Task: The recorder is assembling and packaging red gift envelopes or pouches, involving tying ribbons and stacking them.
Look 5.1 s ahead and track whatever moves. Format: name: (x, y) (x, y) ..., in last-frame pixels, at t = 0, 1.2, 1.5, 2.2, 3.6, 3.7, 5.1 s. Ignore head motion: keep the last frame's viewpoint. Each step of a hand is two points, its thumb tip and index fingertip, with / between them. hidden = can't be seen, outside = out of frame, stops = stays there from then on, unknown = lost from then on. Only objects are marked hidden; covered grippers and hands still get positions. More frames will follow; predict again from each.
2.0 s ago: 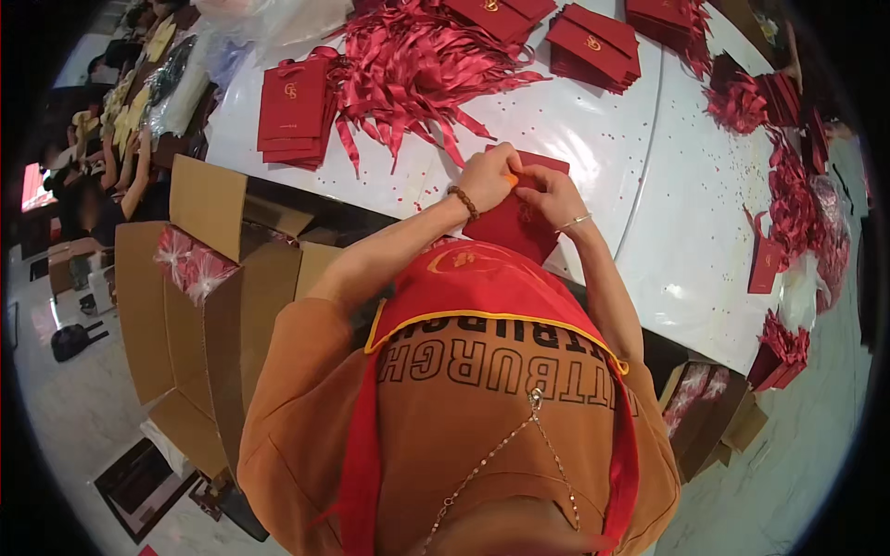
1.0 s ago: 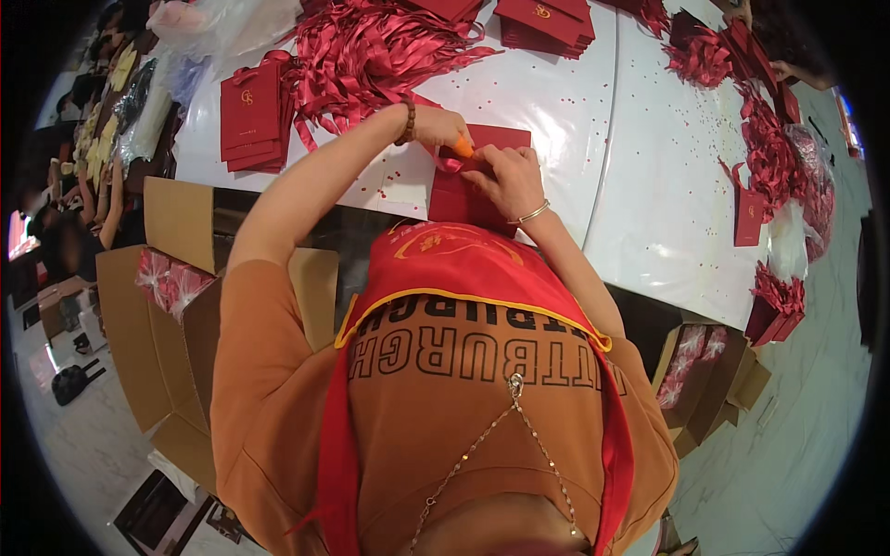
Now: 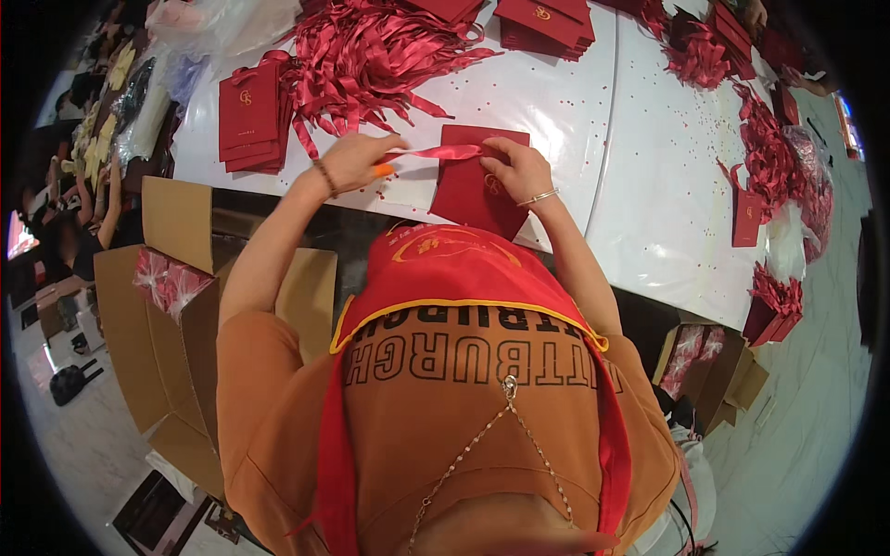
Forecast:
orange-handled threading tool: (382, 170) (389, 117) (442, 122) (478, 158) (495, 172) (496, 173) (501, 137)
red satin ribbon: (442, 152) (432, 151) (447, 153) (483, 134) (444, 155) (443, 155) (460, 182)
left hand: (397, 172)/(406, 144) (392, 113)/(379, 110) (445, 112)/(450, 113) (486, 157)/(488, 155) (500, 167)/(499, 154) (501, 166)/(497, 154) (510, 132)/(498, 140)
right hand: (486, 160)/(488, 143) (476, 159)/(477, 143) (469, 158)/(475, 143) (509, 175)/(521, 159) (509, 177)/(514, 162) (508, 177)/(513, 163) (499, 182)/(502, 168)

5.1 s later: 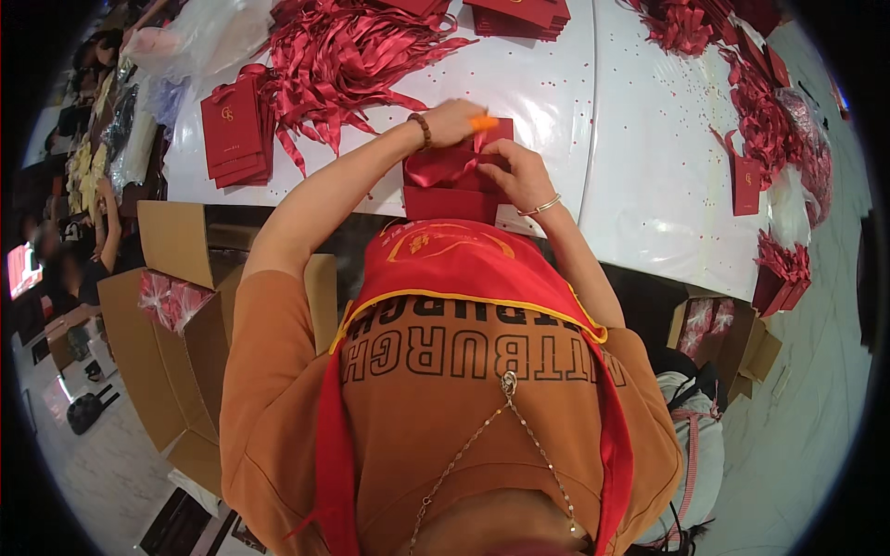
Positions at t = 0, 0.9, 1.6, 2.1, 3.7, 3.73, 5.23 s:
orange-handled threading tool: (483, 124) (423, 125) (423, 155) (440, 150) (439, 138) (439, 139) (449, 132)
red gift bag with gold logo: (456, 175) (477, 168) (469, 174) (469, 174) (460, 178) stops
red satin ribbon: (445, 174) (489, 113) (474, 113) (468, 112) (460, 118) (460, 118) hidden
red satin ribbon: hidden hidden (378, 128) (380, 148) (401, 189) (401, 188) (431, 174)
left hand: (491, 118)/(481, 127) (429, 117)/(429, 111) (431, 151)/(440, 149) (447, 148)/(446, 143) (446, 146)/(446, 153) (445, 148)/(445, 154) (454, 127)/(450, 122)
right hand: (484, 169)/(485, 155) (536, 124)/(535, 124) (461, 146)/(465, 126) (460, 150)/(460, 131) (453, 165)/(461, 151) (452, 166)/(460, 153) (469, 150)/(467, 135)

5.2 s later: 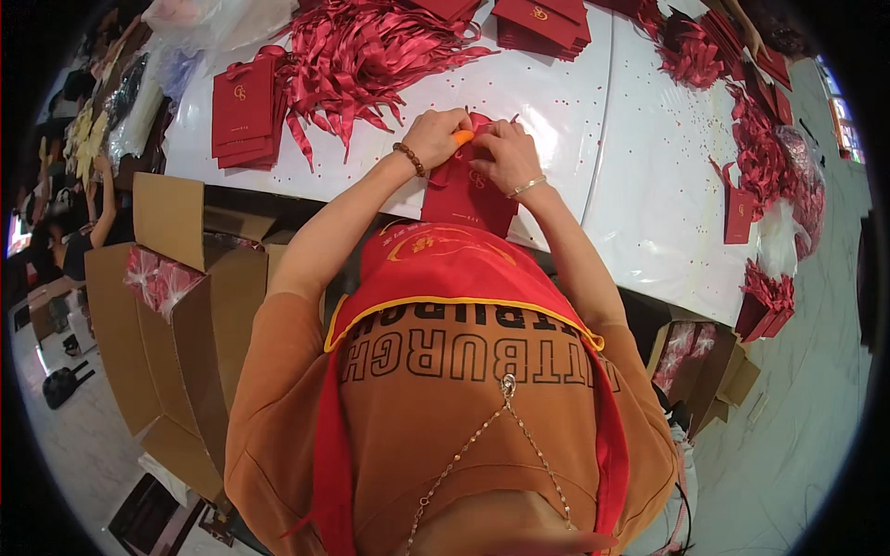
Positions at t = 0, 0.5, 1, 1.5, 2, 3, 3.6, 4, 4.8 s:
orange-handled threading tool: (462, 138) (473, 146) (488, 166) (489, 162) (490, 165) (481, 89) (460, 139) (496, 133) (422, 91)
red gift bag with gold logo: (470, 182) (474, 180) (478, 184) (481, 184) (481, 184) (471, 180) (471, 182) (470, 180) (448, 150)
red satin ribbon: (439, 177) (453, 121) (455, 128) (456, 127) (459, 129) (463, 180) (467, 184) (470, 178) (472, 109)
left hand: (467, 133)/(463, 128) (483, 144)/(479, 141) (489, 161)/(490, 157) (494, 163)/(496, 155) (494, 162)/(500, 153) (485, 92)/(486, 97) (470, 142)/(476, 134) (495, 132)/(486, 113) (433, 79)/(422, 67)
right hand: (479, 158)/(479, 142) (506, 170)/(509, 158) (505, 168)/(507, 155) (506, 172)/(505, 160) (506, 174)/(505, 161) (500, 182)/(503, 172) (503, 182)/(504, 172) (500, 177)/(500, 165) (491, 144)/(498, 123)

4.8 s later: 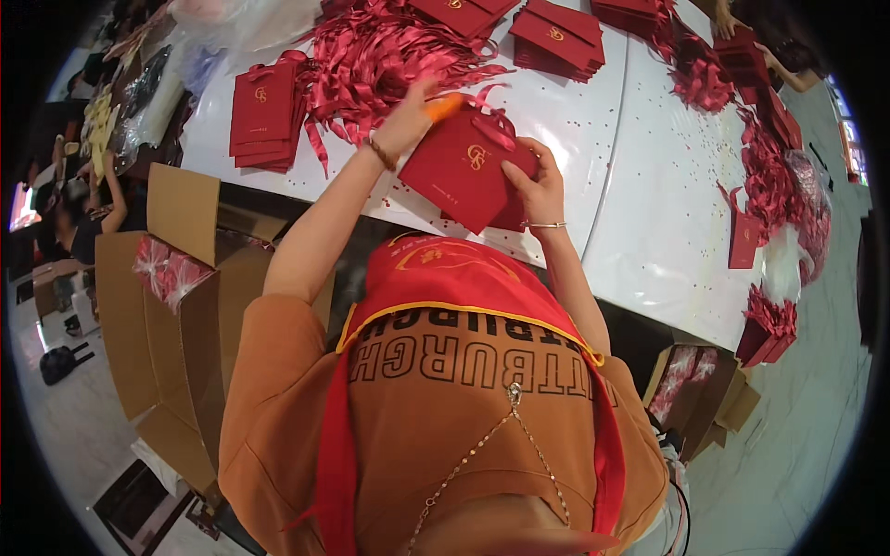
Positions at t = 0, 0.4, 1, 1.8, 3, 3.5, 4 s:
orange-handled threading tool: (444, 107) (310, 113) (257, 104) (269, 96) (437, 169) (464, 156) (455, 156)
red gift bag with gold logo: (464, 168) (335, 124) (269, 111) (284, 121) (257, 114) stops
red gift bag with gold logo: (512, 208) (512, 208) (512, 208) (512, 208) (483, 210) stops
red satin ribbon: (491, 129) (358, 75) (280, 71) hidden hidden hidden hidden
left hand: (455, 97)/(445, 83) (317, 110)/(302, 83) (260, 98)/(252, 90) (268, 95)/(258, 88) (445, 169)/(450, 158) (474, 149)/(478, 144) (461, 152)/(464, 150)
right hand: (507, 165)/(515, 145) (430, 135)/(438, 116) (303, 101)/(314, 79) (322, 118)/(327, 100) (480, 190)/(496, 164) (486, 166)/(488, 168) (486, 178)/(490, 168)

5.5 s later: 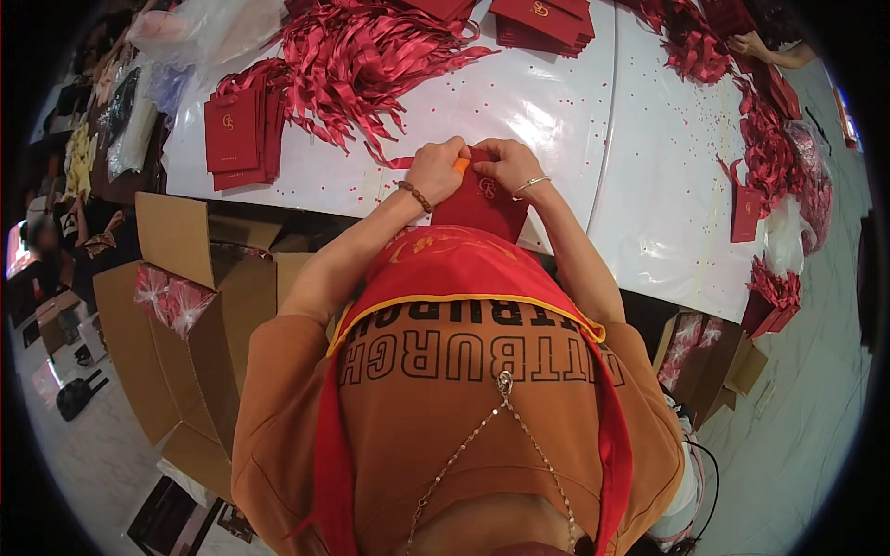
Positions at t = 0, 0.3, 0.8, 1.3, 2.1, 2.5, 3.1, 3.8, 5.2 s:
orange-handled threading tool: (460, 165) (459, 165) (458, 164) (466, 164) (458, 144) (468, 154) (353, 129) (380, 152) (473, 157)
red satin ribbon: (399, 163) (404, 163) (397, 163) (398, 163) (442, 173) (423, 170) (433, 169) (439, 155) (421, 170)
left hand: (463, 158)/(463, 154) (466, 166)/(469, 157) (466, 161)/(467, 161) (461, 162)/(467, 154) (466, 147)/(452, 145) (473, 163)/(470, 166) (364, 119)/(358, 124) (388, 149)/(386, 142) (475, 155)/(476, 151)
right hand: (474, 166)/(473, 153) (478, 170)/(477, 158) (478, 168)/(475, 155) (478, 170)/(475, 156) (478, 173)/(485, 163) (476, 176)/(479, 168) (481, 161)/(488, 151) (478, 162)/(484, 150) (494, 164)/(496, 156)

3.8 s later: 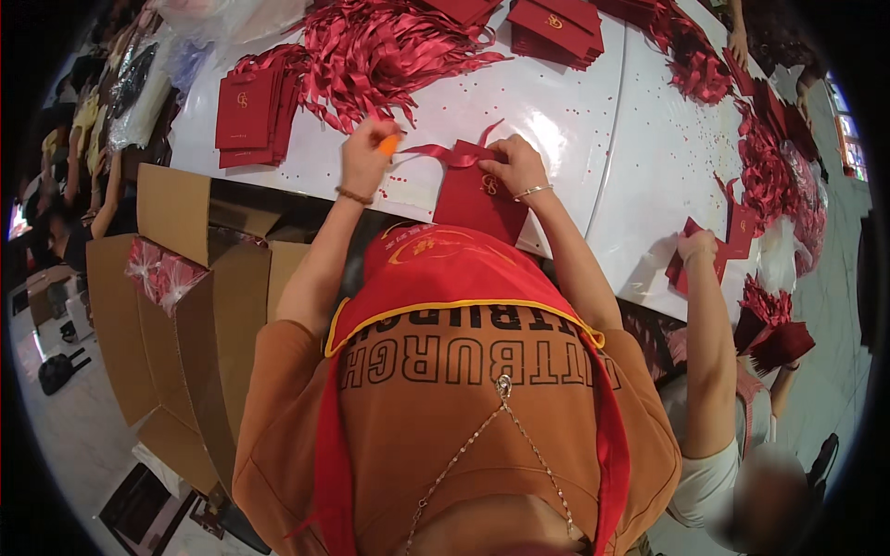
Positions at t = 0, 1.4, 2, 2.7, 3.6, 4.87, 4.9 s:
orange-handled threading tool: (388, 145) (478, 157) (482, 167) stops
red satin ribbon: (445, 153) (425, 167) stops
left hand: (396, 142)/(395, 135) (480, 156)/(481, 152) (486, 162)/(486, 161) (488, 165)/(490, 153) (487, 170)/(492, 156) stops
right hand: (482, 163)/(489, 151) (498, 166)/(500, 160) (493, 170)/(497, 158) (497, 174)/(502, 163) stops

